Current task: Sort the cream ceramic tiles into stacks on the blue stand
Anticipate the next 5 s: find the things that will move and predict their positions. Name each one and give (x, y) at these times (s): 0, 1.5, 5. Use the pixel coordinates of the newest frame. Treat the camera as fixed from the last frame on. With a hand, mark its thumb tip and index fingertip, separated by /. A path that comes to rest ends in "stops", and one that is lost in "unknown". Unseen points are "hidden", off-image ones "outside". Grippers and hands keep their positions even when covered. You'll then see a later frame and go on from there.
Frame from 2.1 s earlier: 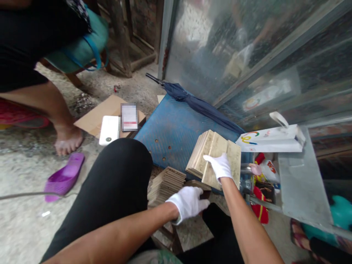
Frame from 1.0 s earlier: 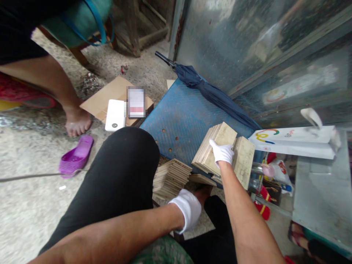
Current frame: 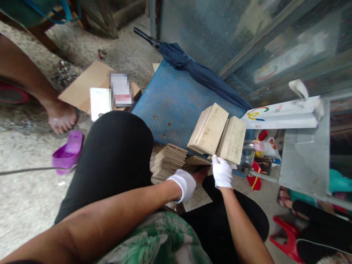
cream ceramic tile: hidden (199, 173) (215, 126)
left hand: (192, 196)/(188, 189) (191, 182)/(187, 175) (189, 198)/(187, 192)
right hand: (214, 156)/(212, 159) (205, 175)/(203, 173) (205, 162)/(206, 157)

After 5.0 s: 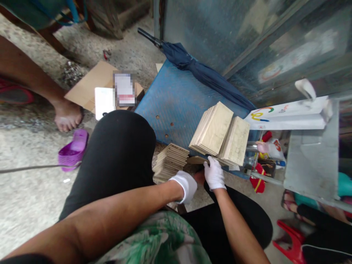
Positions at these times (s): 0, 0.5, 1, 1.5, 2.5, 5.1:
cream ceramic tile: (196, 161) (198, 166) (228, 186) (206, 164) (215, 129) (218, 124)
left hand: (190, 198)/(188, 192) (187, 186)/(186, 180) (221, 189)/(214, 184) (209, 150)/(204, 156) (221, 115)/(214, 120) (208, 129)/(202, 122)
right hand: (207, 162)/(208, 157) (208, 168)/(206, 167) (242, 187)/(239, 182) (235, 149)/(229, 150) (218, 133)/(214, 135) unknown

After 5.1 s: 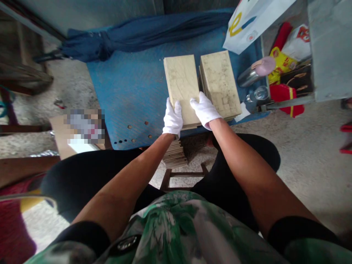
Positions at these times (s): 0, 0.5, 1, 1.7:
cream ceramic tile: (183, 88) (183, 89) (184, 92) (182, 98)
left hand: (176, 104)/(168, 99) (177, 105)/(167, 100) (177, 106)/(167, 101) (164, 125)/(157, 118)

